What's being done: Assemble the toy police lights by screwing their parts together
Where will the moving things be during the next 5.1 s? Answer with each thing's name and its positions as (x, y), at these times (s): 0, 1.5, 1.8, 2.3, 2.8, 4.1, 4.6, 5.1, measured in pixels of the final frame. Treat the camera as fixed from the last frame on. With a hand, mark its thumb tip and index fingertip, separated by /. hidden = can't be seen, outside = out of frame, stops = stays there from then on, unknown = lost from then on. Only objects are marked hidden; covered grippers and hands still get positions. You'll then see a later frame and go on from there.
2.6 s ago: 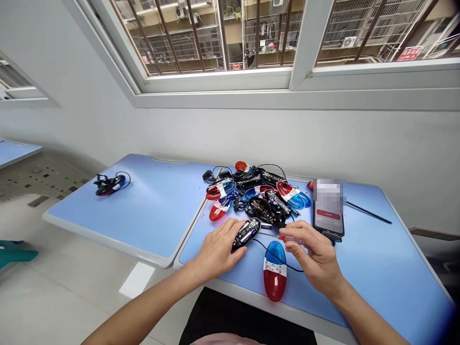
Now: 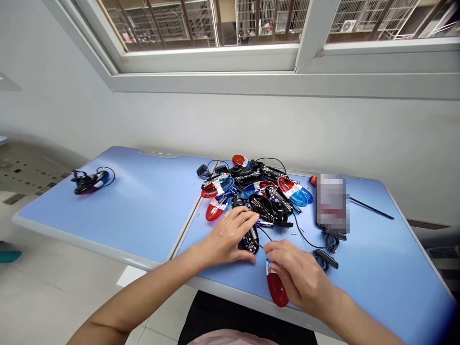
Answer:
small screwdriver with red and clear handle: (264, 248) (283, 243) (280, 253) (273, 254) (278, 246) (250, 245) hidden hidden
blue and silver AA battery: hidden (242, 235) (246, 236) (265, 241) stops
left hand: (256, 261)/(262, 215) (250, 248)/(247, 214) (254, 247)/(244, 219) (255, 249)/(245, 221) (251, 247)/(246, 219) (253, 248)/(249, 220) (252, 243)/(249, 225) (247, 237)/(242, 229)
right hand: (276, 262)/(264, 262) (296, 247)/(288, 243) (293, 262)/(286, 256) (285, 266)/(275, 261) (287, 248)/(281, 244) (264, 263)/(250, 259) (240, 240)/(236, 249) (228, 220)/(227, 226)

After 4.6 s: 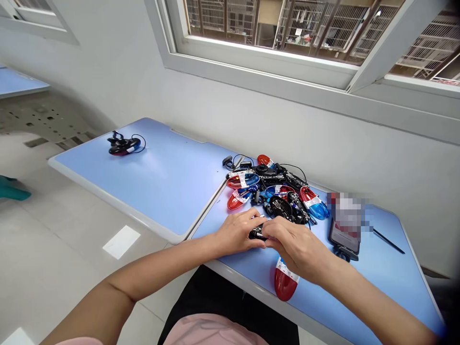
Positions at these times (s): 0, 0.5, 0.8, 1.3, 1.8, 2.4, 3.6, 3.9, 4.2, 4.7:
small screwdriver with red and clear handle: hidden hidden hidden hidden hidden (289, 265) (277, 271) (265, 258) (255, 260) (258, 258)
left hand: (265, 243)/(265, 225) (261, 235)/(257, 227) (263, 238)/(259, 227) (262, 232)/(265, 221) (263, 232)/(264, 221) (259, 245)/(267, 216) (259, 247)/(264, 220) (259, 244)/(261, 221) (260, 241)/(259, 219) (262, 243)/(260, 217)
right hand: (271, 236)/(266, 243) (256, 215)/(256, 220) (255, 208)/(257, 216) (260, 202)/(258, 211) (269, 208)/(263, 215) (293, 274)/(291, 269) (286, 293)/(278, 286) (266, 285)/(249, 282) (246, 280)/(233, 284) (246, 274)/(236, 273)

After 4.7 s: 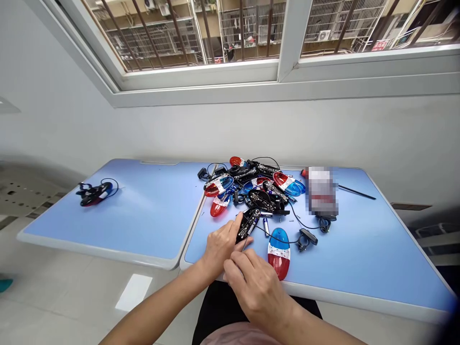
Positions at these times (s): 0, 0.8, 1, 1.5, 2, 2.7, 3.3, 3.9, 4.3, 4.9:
small screwdriver with red and clear handle: (242, 248) (267, 224) (274, 217) (326, 183) (324, 190) (325, 190) (322, 190) (325, 189) (322, 190) (321, 189)
black oval toy light base with wired switch: (248, 224) (248, 223) (248, 223) (250, 220) (250, 220) (250, 220) (252, 217) (231, 159) (223, 154) (224, 173)
red, white and blue oval light cover: (279, 253) (279, 253) (279, 253) (279, 253) (281, 245) (250, 183) stops
blue and silver AA battery: (266, 227) (266, 227) (266, 227) (266, 227) (266, 227) (266, 227) (266, 227) (266, 227) (266, 227) (233, 263)
left hand: (250, 235)/(242, 212) (248, 231)/(242, 212) (247, 231)/(241, 212) (260, 254)/(254, 224) (272, 260)/(284, 236) (251, 186)/(263, 177) (251, 231)/(261, 205) (236, 167)/(235, 144) (226, 162)/(227, 146) (245, 269)/(246, 234)
right hand: (234, 267)/(225, 270) (256, 235)/(249, 238) (280, 213)/(273, 216) (345, 171)/(334, 177) (339, 179)/(326, 183) (341, 178)/(330, 182) (336, 179)/(326, 184) (339, 180)/(327, 182) (336, 179)/(325, 182) (329, 178)/(323, 182)

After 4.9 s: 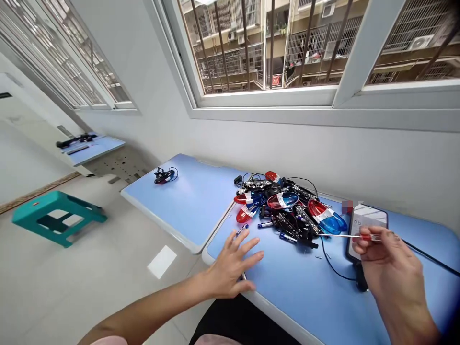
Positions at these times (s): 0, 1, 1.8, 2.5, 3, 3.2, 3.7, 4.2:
small screwdriver with red and clear handle: (362, 237) hidden (368, 239) (400, 245) (402, 243) (402, 244) (399, 247) (337, 251)
toy police light with black mount and wired switch: (165, 175) (165, 175) hidden hidden hidden (271, 227) (283, 268) (284, 251)
left hand: (252, 288)/(262, 253) (241, 206)/(237, 185) unknown

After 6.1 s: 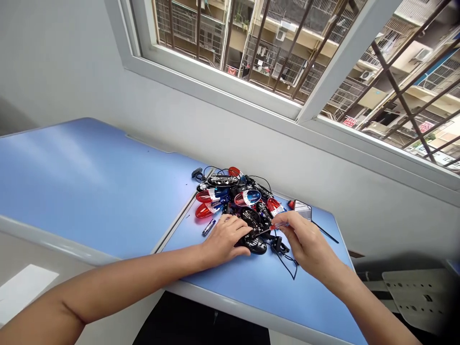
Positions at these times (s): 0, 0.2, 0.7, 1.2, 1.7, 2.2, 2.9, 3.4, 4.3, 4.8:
small screwdriver with red and clear handle: (272, 228) (270, 227) (271, 221) (273, 225) (273, 225) (276, 224) (279, 226) (279, 226) (279, 223) (287, 220)
right hand: (283, 224)/(274, 225) (282, 220)/(274, 229) (280, 215)/(269, 211) (277, 218)/(275, 199) (282, 220)/(279, 216) (281, 219)/(283, 215) (284, 224)/(288, 211) (282, 221)/(284, 211) (285, 220)/(286, 206) (291, 215)/(299, 204)

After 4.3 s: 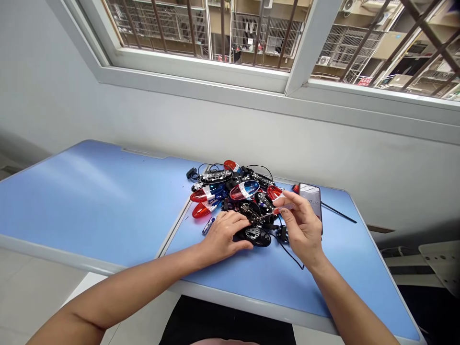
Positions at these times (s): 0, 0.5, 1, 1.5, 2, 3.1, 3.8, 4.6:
small screwdriver with red and clear handle: (276, 212) (285, 208) (294, 216) (291, 228) (286, 227) stops
right hand: (282, 208)/(281, 193) (289, 202)/(296, 187) (298, 209)/(296, 197) (296, 225)/(291, 215) (289, 224)/(286, 213) (293, 222)/(286, 217) (290, 224)/(289, 215) (289, 225)/(289, 217)

